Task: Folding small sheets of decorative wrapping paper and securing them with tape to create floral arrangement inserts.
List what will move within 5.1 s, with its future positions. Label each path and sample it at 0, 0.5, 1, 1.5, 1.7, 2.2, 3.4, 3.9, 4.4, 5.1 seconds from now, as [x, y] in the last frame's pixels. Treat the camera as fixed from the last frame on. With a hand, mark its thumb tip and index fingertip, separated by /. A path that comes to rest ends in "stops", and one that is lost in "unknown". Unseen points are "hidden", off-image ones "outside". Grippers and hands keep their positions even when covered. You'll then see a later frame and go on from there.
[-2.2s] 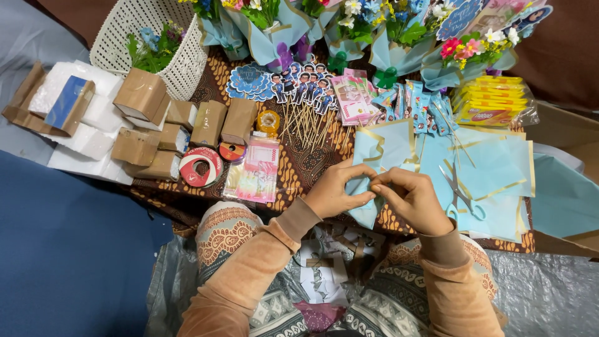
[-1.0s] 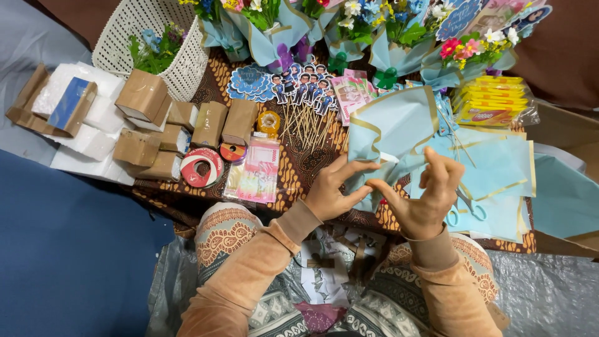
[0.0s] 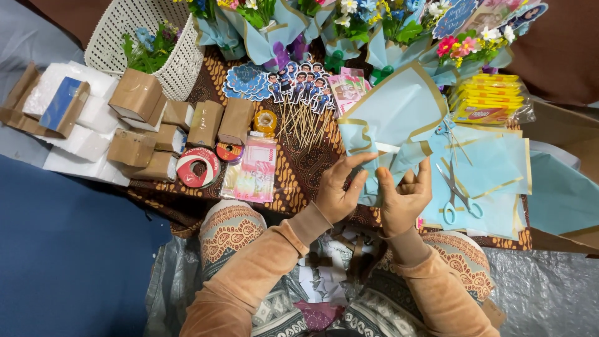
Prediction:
blue gold-edged paper bouquet wrap with foam base: [388, 139] [385, 137] [365, 134] [353, 137] [352, 133] [345, 125] [352, 135] [355, 135] [355, 134] [352, 121]
red tape dispenser: hidden hidden [371, 196] [371, 196] [371, 196] [365, 200] [352, 205] [346, 203] stops
left hand: [364, 172]/[376, 155] [367, 174]/[320, 120] [356, 166]/[329, 131] [354, 164]/[346, 151] [357, 158]/[352, 150] [361, 155]/[350, 149] [354, 176]/[338, 172] [351, 175]/[337, 162] [350, 176]/[337, 163] [357, 157]/[345, 149]
right hand: [381, 166]/[426, 144] [379, 164]/[421, 142] [386, 165]/[393, 149] [390, 161]/[387, 155] [391, 189]/[390, 182] [368, 203]/[366, 191] [357, 203]/[356, 200] [370, 202]/[369, 207] [366, 211]/[366, 210] [378, 176]/[376, 175]

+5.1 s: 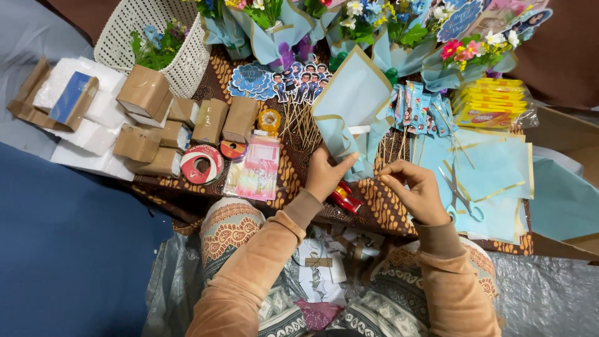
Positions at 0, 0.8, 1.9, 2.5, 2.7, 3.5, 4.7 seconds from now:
blue gold-edged paper bouquet wrap with foam base: [355, 120] [366, 132] [365, 130] [372, 131] [370, 126] [342, 126] [412, 126]
left hand: [358, 156]/[347, 148] [368, 169]/[356, 152] [367, 166]/[357, 154] [374, 173]/[365, 154] [372, 169]/[362, 152] [358, 154]/[347, 146] [368, 164]/[369, 141]
right hand: [379, 174]/[378, 173] [368, 180]/[364, 182] [365, 173]/[366, 175] [375, 178]/[391, 171] [372, 176]/[391, 164] [370, 176]/[383, 164] [389, 173]/[393, 166]

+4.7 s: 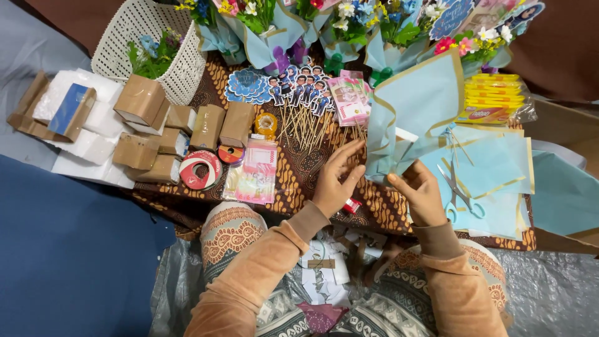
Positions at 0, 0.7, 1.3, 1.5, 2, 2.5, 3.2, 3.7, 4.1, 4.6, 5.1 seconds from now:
blue gold-edged paper bouquet wrap with foam base: [407, 126] [396, 137] [392, 146] [396, 171] [393, 151] [372, 125] [368, 132] [369, 137] [371, 134] [376, 137] [370, 133]
left hand: [364, 166]/[364, 142] [350, 179]/[358, 154] [359, 200]/[356, 160] [361, 213]/[360, 169] [358, 201]/[360, 168] [361, 183]/[344, 142] [365, 189]/[356, 159] [357, 194]/[354, 165] [359, 187]/[351, 159] [360, 194]/[356, 165] [362, 187]/[353, 153]
right hand: [385, 173]/[390, 166] [367, 185]/[371, 166] [479, 176]/[421, 142] [449, 160]/[438, 139] [503, 147]/[463, 130] [363, 183]/[365, 165] [364, 186]/[361, 166] [395, 170]/[406, 152] [383, 178]/[389, 173] [390, 181]/[392, 173] [372, 177]/[380, 160]

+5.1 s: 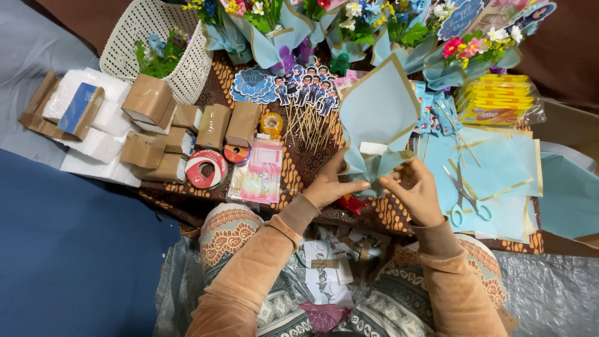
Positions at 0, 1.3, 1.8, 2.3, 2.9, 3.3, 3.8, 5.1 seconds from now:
blue gold-edged paper bouquet wrap with foam base: [378, 134] [310, 116] [338, 147] [333, 137] stops
red tape dispenser: [352, 203] [345, 193] [372, 175] stops
small blue gold-edged paper sheet: [497, 173] [497, 173] [497, 173] [505, 177] [498, 182] [494, 191] [552, 144] [375, 139]
left hand: [369, 188]/[360, 154] [335, 159]/[305, 140] [333, 179]/[314, 168] [317, 168]/[304, 177] [297, 142]/[300, 144] [303, 139]/[306, 142] [322, 139]/[325, 141] [350, 143]/[361, 136]
right hand: [380, 179]/[388, 161] [349, 212]/[360, 200] [373, 193]/[390, 173] [509, 178]/[516, 201] [493, 179]/[509, 194] [496, 180]/[503, 197] [565, 161]/[570, 165] [404, 160]/[396, 153]

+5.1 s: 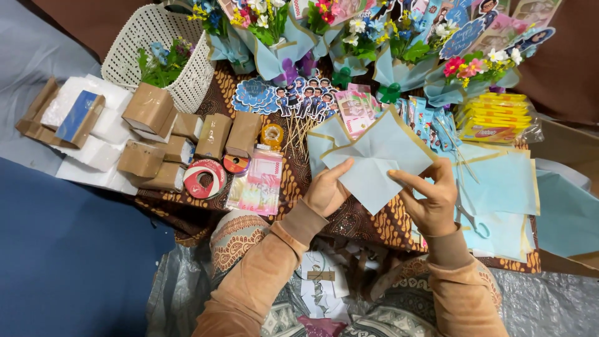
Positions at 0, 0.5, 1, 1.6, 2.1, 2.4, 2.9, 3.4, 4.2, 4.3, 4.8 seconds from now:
red tape dispenser: [369, 194] [369, 194] [369, 194] [369, 194] [369, 194] [369, 194] [369, 194] [369, 193] [438, 182] [444, 180] [453, 180]
small blue gold-edged paper sheet: [378, 161] [378, 163] [381, 157] [377, 168] [379, 160] [389, 156] [387, 216] [379, 236] [380, 213] [383, 212] [378, 212]
left hand: [351, 159]/[362, 152] [334, 155]/[352, 140] [362, 169]/[362, 161] [372, 167]/[362, 161] [365, 165]/[354, 153] [364, 170]/[365, 156] [365, 228]/[364, 233] [358, 241]/[360, 242] [360, 226]/[363, 226] [361, 227]/[365, 224] [369, 227]/[367, 223]
right hand: [405, 179]/[397, 172] [409, 182]/[407, 175] [399, 186]/[396, 177] [386, 187]/[399, 192] [391, 178]/[396, 182] [404, 176]/[410, 177] [406, 230]/[407, 226] [384, 206]/[391, 187] [436, 193]/[456, 169] [450, 193]/[458, 167] [381, 230]/[388, 231]

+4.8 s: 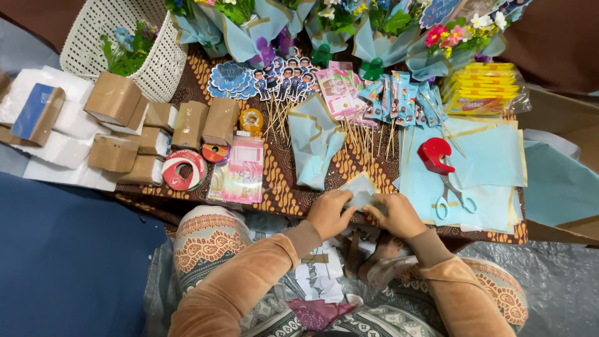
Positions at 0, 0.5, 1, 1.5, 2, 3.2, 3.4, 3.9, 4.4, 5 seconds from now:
left hand: [353, 208]/[352, 204] [350, 197]/[346, 199] [352, 201]/[347, 193] [342, 199]/[341, 195] [339, 201]/[341, 195] [342, 194]/[342, 195] stops
right hand: [366, 210]/[373, 211] [370, 208]/[381, 215] [370, 205]/[379, 211] [370, 201]/[378, 203] [370, 198]/[378, 198] [379, 205]/[381, 202] [378, 206]/[380, 203] [365, 202]/[364, 206] [362, 209]/[356, 211] [377, 202]/[379, 198]

